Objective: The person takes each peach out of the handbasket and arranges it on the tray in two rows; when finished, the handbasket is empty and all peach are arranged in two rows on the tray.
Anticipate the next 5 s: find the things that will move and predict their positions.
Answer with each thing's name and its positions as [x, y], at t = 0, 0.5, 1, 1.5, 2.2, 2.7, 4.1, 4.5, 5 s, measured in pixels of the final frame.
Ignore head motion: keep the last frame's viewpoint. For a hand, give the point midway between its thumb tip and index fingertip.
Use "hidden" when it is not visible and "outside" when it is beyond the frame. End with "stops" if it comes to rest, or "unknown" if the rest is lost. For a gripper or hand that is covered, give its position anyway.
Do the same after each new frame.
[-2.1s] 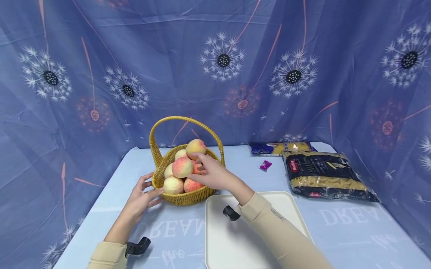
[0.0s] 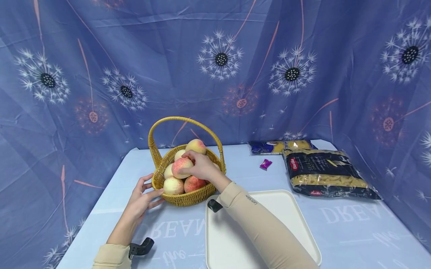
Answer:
pink and cream peach: [182, 167] [183, 167] [187, 166] [192, 174] [212, 191] [218, 198] [217, 204] stops
right hand: [179, 165] [180, 164] [185, 164] [190, 172] [211, 191] [217, 199] [216, 204] stops

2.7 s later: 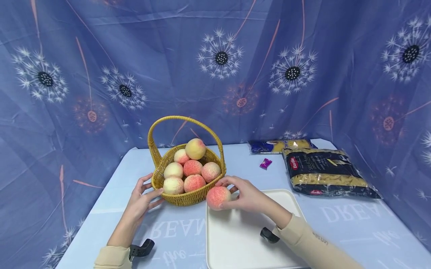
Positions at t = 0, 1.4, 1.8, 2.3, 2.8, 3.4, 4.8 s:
right hand: [218, 199] [216, 204] [218, 202] [216, 202] [217, 201] [219, 200] [198, 176]

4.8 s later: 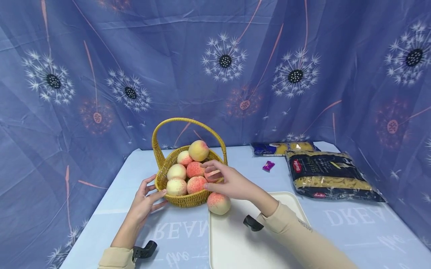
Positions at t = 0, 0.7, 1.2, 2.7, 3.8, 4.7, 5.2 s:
yellow peach with red blush: [199, 150] [199, 150] [197, 149] [197, 150] [199, 150] [194, 150] [186, 155]
right hand: [201, 178] [183, 154] [186, 144] [195, 147] [196, 148] [190, 146] [183, 151]

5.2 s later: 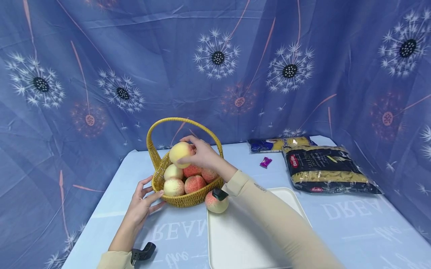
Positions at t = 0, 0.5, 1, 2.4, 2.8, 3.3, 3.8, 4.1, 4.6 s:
yellow peach with red blush: [181, 155] [185, 163] [197, 169] [237, 182] [239, 190] [239, 195] [240, 198] [239, 199] [234, 202]
right hand: [178, 151] [181, 162] [196, 168] [236, 184] [238, 192] [237, 198] [238, 201] [238, 197] [232, 185]

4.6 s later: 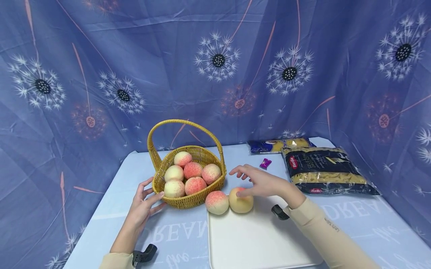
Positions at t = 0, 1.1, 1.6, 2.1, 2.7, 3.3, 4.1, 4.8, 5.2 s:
right hand: [233, 186] [191, 175] [187, 171] [196, 172] [209, 178] [207, 177] [207, 175] stops

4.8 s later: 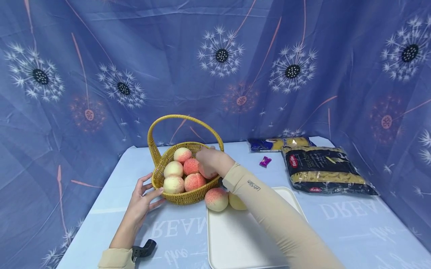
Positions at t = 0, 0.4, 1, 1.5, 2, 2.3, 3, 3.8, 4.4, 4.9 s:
pink speckled peach: [208, 169] [208, 168] [203, 167] [193, 167] [190, 170] [191, 172] [212, 168] [245, 165] [264, 172] [265, 183]
right hand: [206, 169] [208, 170] [197, 164] [192, 169] [187, 173] [188, 174] [209, 170] [245, 166] [264, 174] [268, 186]

